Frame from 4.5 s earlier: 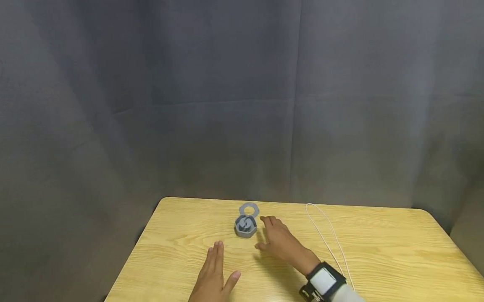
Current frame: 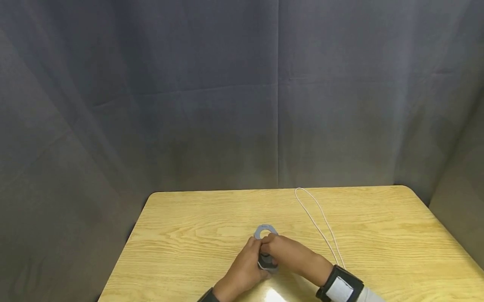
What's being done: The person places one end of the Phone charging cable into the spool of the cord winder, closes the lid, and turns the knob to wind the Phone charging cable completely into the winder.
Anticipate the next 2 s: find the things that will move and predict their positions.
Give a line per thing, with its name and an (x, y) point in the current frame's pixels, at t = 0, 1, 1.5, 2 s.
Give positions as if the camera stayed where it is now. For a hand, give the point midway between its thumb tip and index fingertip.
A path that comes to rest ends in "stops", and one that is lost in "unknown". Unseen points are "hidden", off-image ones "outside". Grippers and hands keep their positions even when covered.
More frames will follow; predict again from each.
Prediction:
right hand: (265, 254) (325, 282) (314, 278) (305, 256)

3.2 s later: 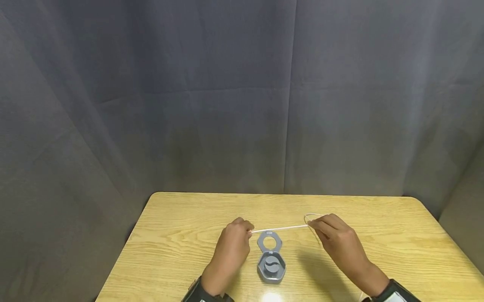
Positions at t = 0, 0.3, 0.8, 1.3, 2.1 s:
white phone charging cable: (302, 226) (293, 226) (280, 228) stops
left hand: (252, 227) (260, 224) (274, 226) (258, 226) (242, 228)
right hand: (306, 221) (296, 223) (284, 225) (295, 219) (309, 226)

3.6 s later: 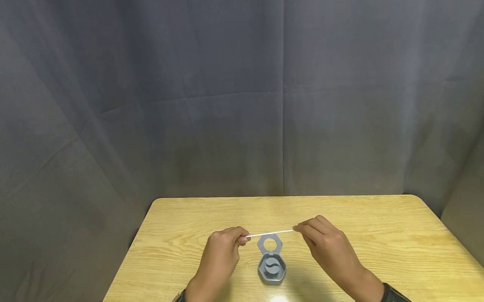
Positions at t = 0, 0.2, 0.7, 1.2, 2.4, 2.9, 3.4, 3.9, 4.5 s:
left hand: (248, 233) (245, 232) (238, 230) (253, 228) (246, 232) (238, 231) (231, 231) (239, 224) (252, 237)
right hand: (297, 226) (302, 225) (309, 222) (295, 227) (294, 228) (308, 226) (315, 226) (316, 224) (306, 223)

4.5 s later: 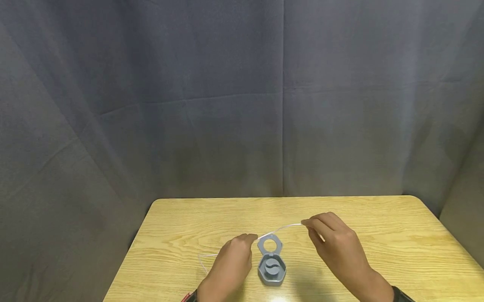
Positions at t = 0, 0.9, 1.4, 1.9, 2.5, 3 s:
left hand: (252, 238) (266, 235) (250, 234) (254, 232) (273, 238) (252, 238)
right hand: (306, 224) (284, 231) (300, 231) (301, 231) (278, 234) (305, 233)

